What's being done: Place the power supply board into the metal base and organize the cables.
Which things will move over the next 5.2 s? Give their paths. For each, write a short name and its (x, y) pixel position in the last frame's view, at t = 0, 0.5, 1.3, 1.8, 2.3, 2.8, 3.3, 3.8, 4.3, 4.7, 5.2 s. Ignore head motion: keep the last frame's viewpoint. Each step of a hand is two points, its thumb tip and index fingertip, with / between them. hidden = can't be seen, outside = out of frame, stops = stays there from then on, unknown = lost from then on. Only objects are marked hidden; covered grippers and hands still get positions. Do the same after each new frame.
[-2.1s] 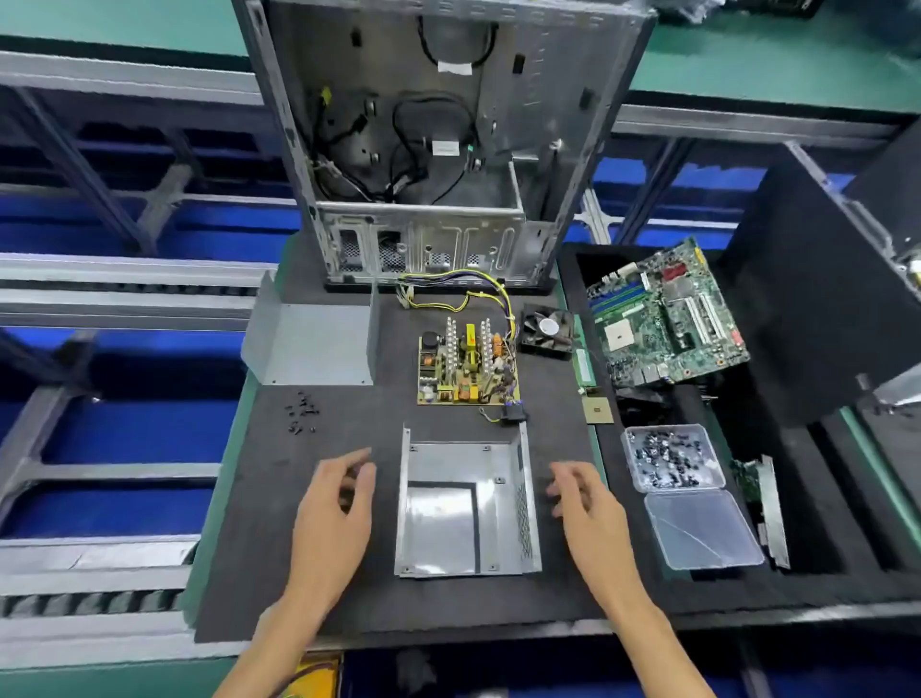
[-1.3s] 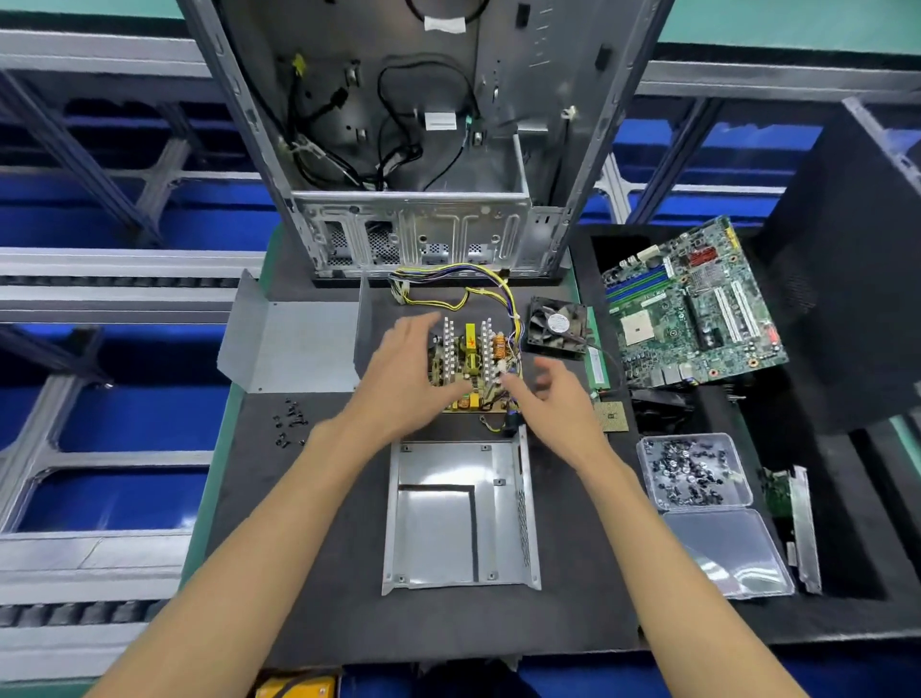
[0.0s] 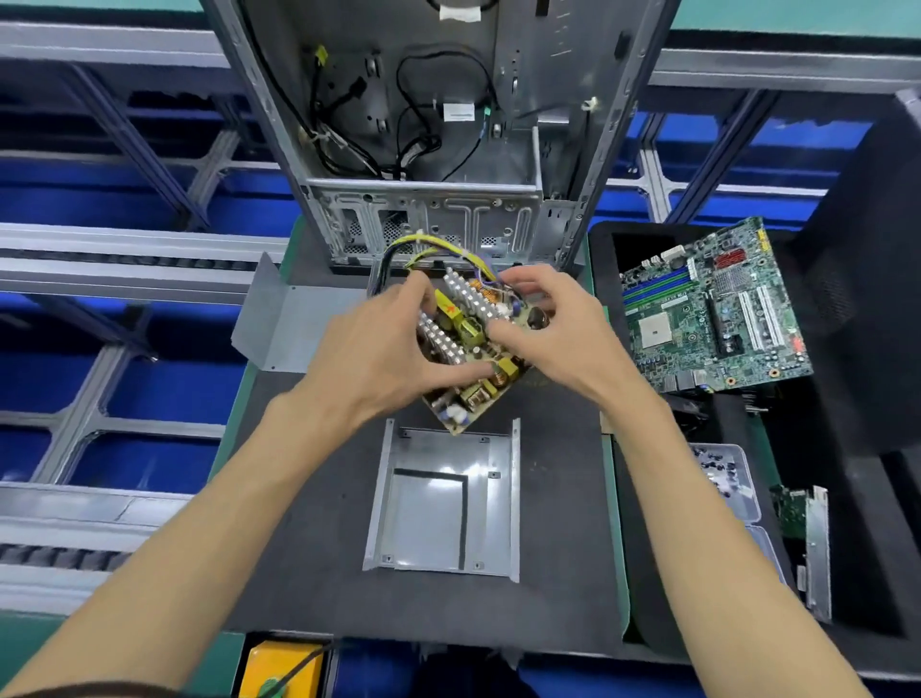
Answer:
power supply circuit board with cables: (465, 345) (466, 462) (452, 488) (452, 492) (448, 473) (456, 501) (448, 505) (447, 509) (440, 503) stops
metal base with perforated sides: (446, 501) (446, 501) (446, 501) (446, 501) (446, 501) (446, 501) (446, 501) (448, 537) (443, 527) stops
left hand: (497, 374)/(427, 319) (443, 486)/(438, 361) (440, 528)/(437, 446) (437, 527)/(430, 445) (446, 501)/(439, 431) (445, 534)/(438, 462) (505, 441)/(479, 405) (478, 424)/(471, 386) (458, 429)/(493, 415) (459, 443)/(496, 455) (500, 456)/(479, 461)
right hand: (492, 328)/(492, 280) (469, 421)/(442, 388) (489, 393)/(503, 384) (498, 388)/(488, 370) (481, 373)/(478, 365) (487, 396)/(483, 398) (499, 415)/(494, 392) (508, 432)/(513, 411) stops

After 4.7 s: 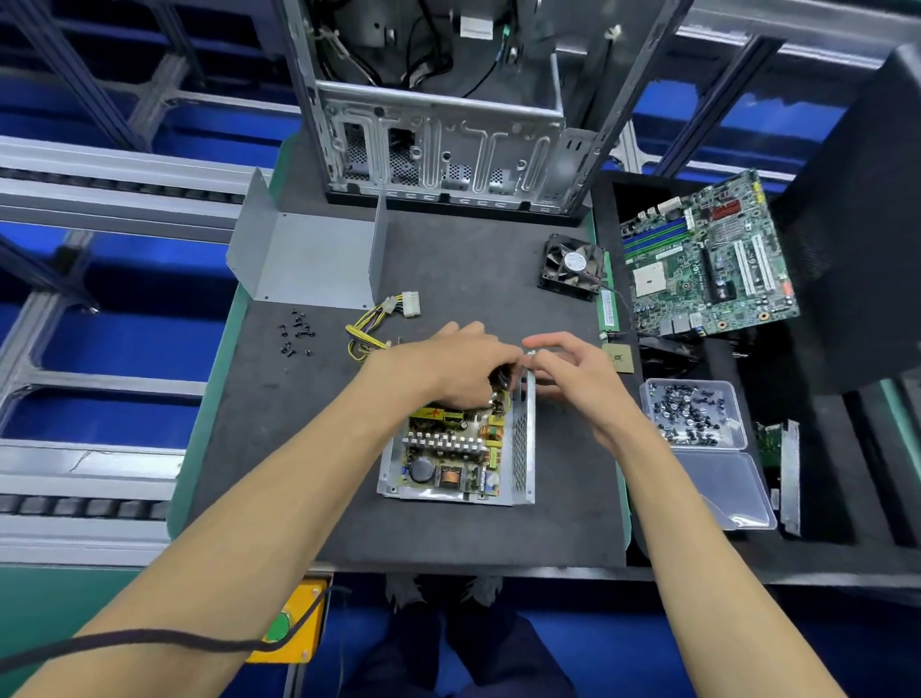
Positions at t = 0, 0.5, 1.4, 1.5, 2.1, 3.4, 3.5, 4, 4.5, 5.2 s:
power supply circuit board with cables: (455, 435) (455, 435) (453, 434) (453, 433) (453, 433) (457, 443) (459, 443) (458, 446) (467, 451) (475, 463)
metal base with perforated sides: (459, 453) (461, 454) (460, 454) (460, 453) (460, 452) (468, 458) (468, 459) (469, 459) (476, 459) (484, 467)
left hand: (476, 371)/(512, 384) (516, 385)/(494, 391) (514, 363)/(496, 373) (510, 365)/(494, 372) (512, 364)/(497, 361) (513, 382)/(506, 360) (512, 381)/(507, 360) (514, 387)/(507, 371) (521, 386)/(511, 369) (513, 387)/(515, 358)
right hand: (523, 360)/(520, 345) (522, 359)/(523, 344) (522, 358)/(521, 344) (525, 358)/(521, 345) (525, 358)/(519, 344) (525, 356)/(520, 342) (522, 357)/(521, 342) (523, 358)/(522, 342) (523, 355)/(520, 344) (517, 353)/(504, 357)

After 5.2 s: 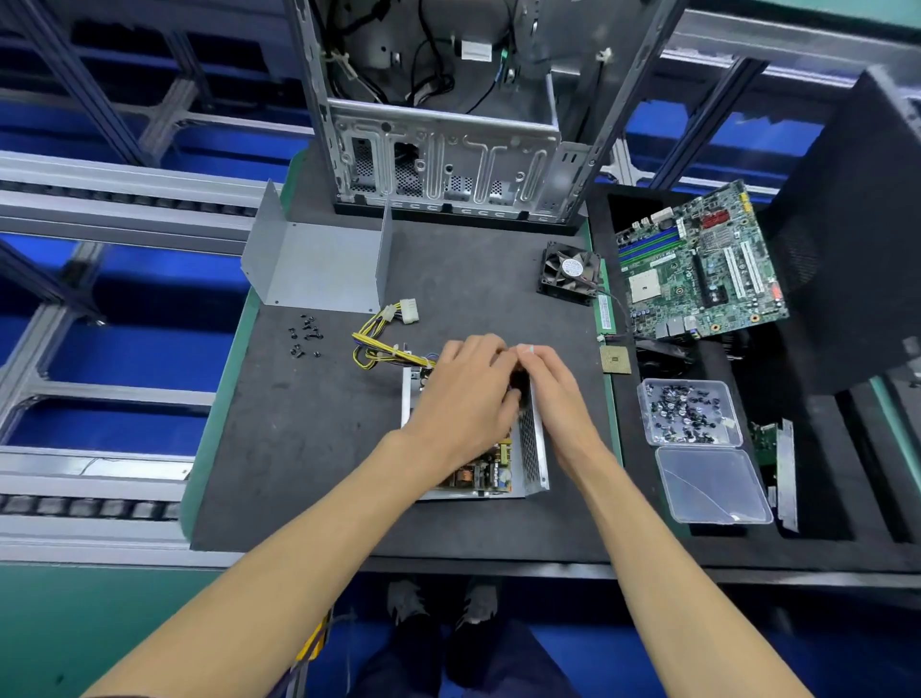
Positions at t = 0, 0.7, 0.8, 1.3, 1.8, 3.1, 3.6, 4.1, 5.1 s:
power supply circuit board with cables: (479, 458) (484, 428) stops
left hand: (516, 384)/(517, 356) (422, 351)/(435, 382) (418, 339)/(429, 354) (421, 305)/(423, 317) (395, 350)/(388, 358) (351, 348)/(320, 364) (337, 356)/(336, 320) (337, 380)/(336, 445) (397, 379)/(424, 357)
right hand: (519, 353)/(507, 357) (540, 347)/(522, 351) (518, 341)/(508, 344) (481, 367)/(477, 365) (517, 363)/(495, 364) (535, 366)/(515, 344) (549, 372)/(522, 355) (552, 371)/(522, 357) (544, 352)/(529, 343)

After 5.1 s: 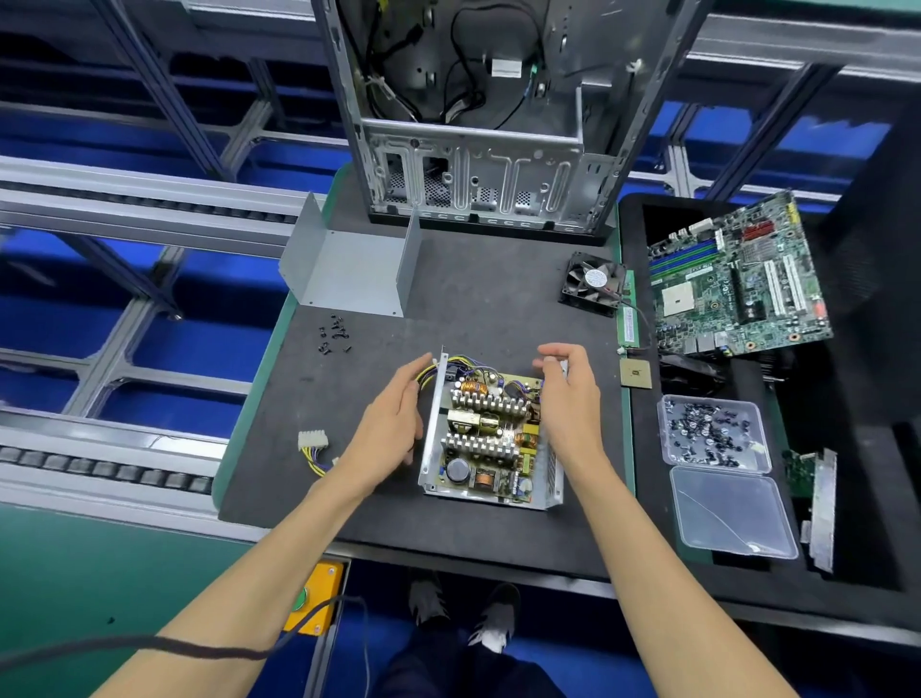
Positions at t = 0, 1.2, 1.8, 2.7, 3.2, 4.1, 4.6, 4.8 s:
power supply circuit board with cables: (489, 435) (489, 434) (486, 435) (494, 431) (489, 403) (489, 404) (505, 405) (503, 409)
metal base with perforated sides: (492, 448) (492, 446) (491, 448) (495, 444) (492, 416) (493, 414) (507, 420) (509, 421)
left hand: (409, 379)/(436, 360) (462, 388)/(458, 367) (443, 356)/(447, 361) (457, 384)/(446, 376) (460, 351)/(432, 320) (473, 349)/(466, 350) (523, 441)/(513, 353) (490, 458)/(508, 353)
right hand: (553, 361)/(538, 352) (553, 362)/(530, 357) (463, 363)/(453, 358) (556, 358)/(549, 353) (547, 324)/(519, 330) (554, 320)/(522, 334) stops

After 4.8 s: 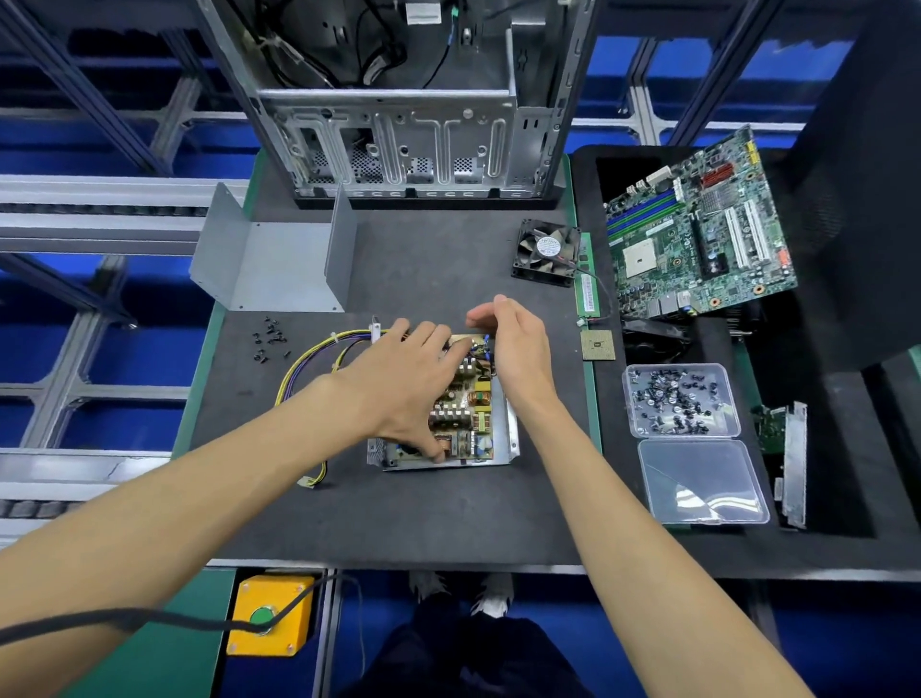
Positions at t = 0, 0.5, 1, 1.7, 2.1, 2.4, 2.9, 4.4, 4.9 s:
left hand: (446, 457)/(457, 341) (448, 461)/(466, 340) (443, 468)/(441, 356) (442, 473)/(442, 360) (443, 474)/(440, 359) (472, 456)/(458, 343) (436, 327)/(448, 317) (1, 653)/(77, 587) outside
right hand: (502, 300)/(467, 320) (502, 300)/(468, 321) (500, 300)/(467, 319) (501, 301)/(468, 322) (501, 301)/(468, 321) (499, 298)/(468, 318) (531, 285)/(513, 293) (127, 495)/(68, 547) outside

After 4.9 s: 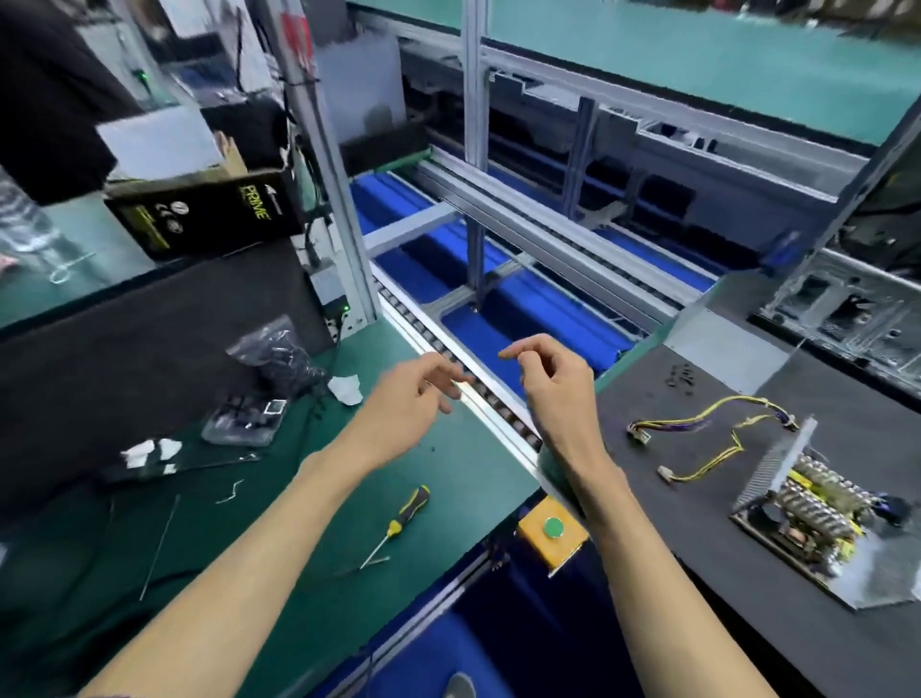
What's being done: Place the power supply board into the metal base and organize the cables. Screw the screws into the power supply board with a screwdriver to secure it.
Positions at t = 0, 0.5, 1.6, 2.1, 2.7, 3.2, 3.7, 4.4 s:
yellow and black screwdriver: (399, 524) (392, 518) (466, 483) (538, 476) (724, 461) outside outside outside
small black screw: (433, 449) (433, 449) (433, 449) (514, 438) (649, 421) (852, 467) (900, 474) hidden
left hand: (420, 393)/(464, 382) (391, 507)/(389, 500) (423, 471)/(433, 466) (436, 447)/(436, 451) (658, 413)/(668, 418) (831, 461)/(843, 465) (877, 466)/(892, 472) (809, 533)/(852, 516)
right hand: (528, 356)/(503, 359) (441, 444)/(420, 449) (477, 462)/(484, 483) (555, 457)/(555, 481) (743, 463)/(738, 468) outside outside outside

